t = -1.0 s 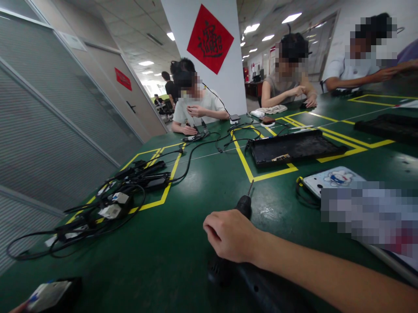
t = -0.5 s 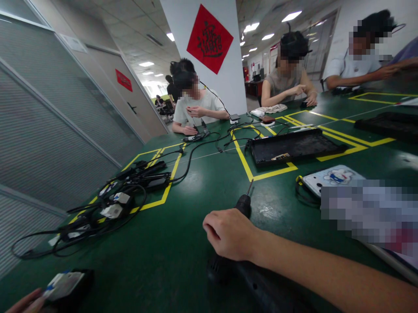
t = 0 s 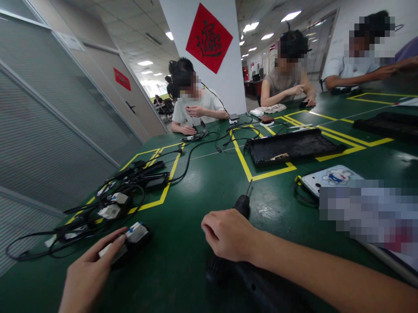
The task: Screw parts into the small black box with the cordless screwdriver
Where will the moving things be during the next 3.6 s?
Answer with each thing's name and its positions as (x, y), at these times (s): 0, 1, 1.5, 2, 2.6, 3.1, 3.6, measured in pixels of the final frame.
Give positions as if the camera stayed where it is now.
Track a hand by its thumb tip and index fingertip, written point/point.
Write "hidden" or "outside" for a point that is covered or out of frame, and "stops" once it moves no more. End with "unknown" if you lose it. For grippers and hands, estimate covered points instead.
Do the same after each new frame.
small black box with white label: (127, 243) (194, 199) (223, 183) stops
left hand: (119, 237)/(123, 229) (199, 203)/(202, 196) (226, 190)/(228, 172) (226, 190)/(227, 176) (227, 191)/(228, 183) (227, 190)/(227, 180) (226, 187)/(228, 181)

